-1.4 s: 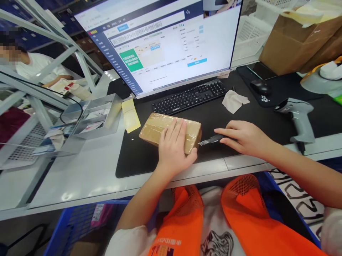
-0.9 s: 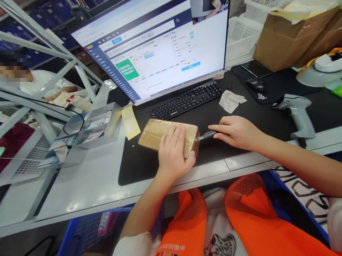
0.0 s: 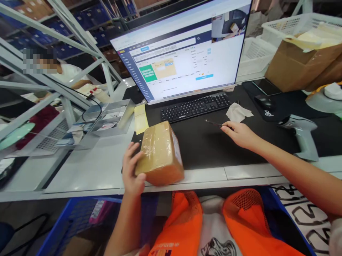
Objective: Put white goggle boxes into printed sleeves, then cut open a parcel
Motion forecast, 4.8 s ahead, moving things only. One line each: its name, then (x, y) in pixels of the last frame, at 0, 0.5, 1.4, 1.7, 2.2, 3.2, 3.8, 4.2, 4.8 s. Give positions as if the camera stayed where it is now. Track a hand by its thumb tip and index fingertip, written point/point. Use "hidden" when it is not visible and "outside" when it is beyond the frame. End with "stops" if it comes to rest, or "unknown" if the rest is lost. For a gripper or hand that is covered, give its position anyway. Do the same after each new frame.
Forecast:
taped brown cardboard parcel: (159, 153) (143, 163) (188, 140) (187, 138) (187, 138) (186, 139) (187, 139) (186, 140) (188, 142)
black utility knife: (217, 124) (164, 135) (222, 167) (217, 164) (217, 166) (219, 160) (226, 153) (230, 144) (243, 135)
left hand: (146, 170)/(143, 152) (117, 175)/(105, 169) (201, 173)/(195, 146) (203, 163)/(197, 148) (204, 164)/(197, 147) (203, 164)/(197, 148) (202, 163)/(197, 148) (201, 162)/(197, 147) (177, 150)/(166, 125)
right hand: (221, 127)/(220, 129) (169, 137)/(173, 146) (230, 171)/(226, 166) (224, 168)/(223, 164) (227, 168)/(225, 163) (230, 163)/(228, 157) (234, 155)/(231, 150) (237, 148)/(235, 143) (243, 142)/(238, 143)

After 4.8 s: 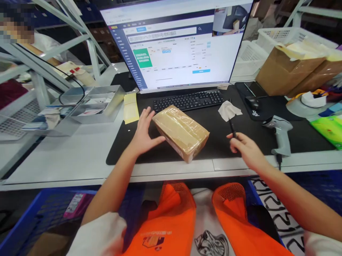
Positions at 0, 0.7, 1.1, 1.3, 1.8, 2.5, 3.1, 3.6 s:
taped brown cardboard parcel: (181, 133) (202, 130) (195, 125) (194, 125) (194, 125) (197, 126) (197, 126) (204, 131)
black utility knife: (232, 130) (230, 104) (199, 127) (195, 130) (196, 129) (224, 125) (246, 121) hidden
left hand: (168, 141)/(159, 114) (183, 142)/(183, 133) (190, 145)/(194, 139) (191, 145)/(194, 139) (191, 149)/(194, 139) (189, 148)/(194, 138) (189, 148)/(194, 138) (207, 125)/(208, 121)
right hand: (232, 136)/(227, 137) (226, 107)/(222, 109) (207, 131)/(200, 121) (204, 134)/(198, 126) (206, 132)/(203, 127) unknown

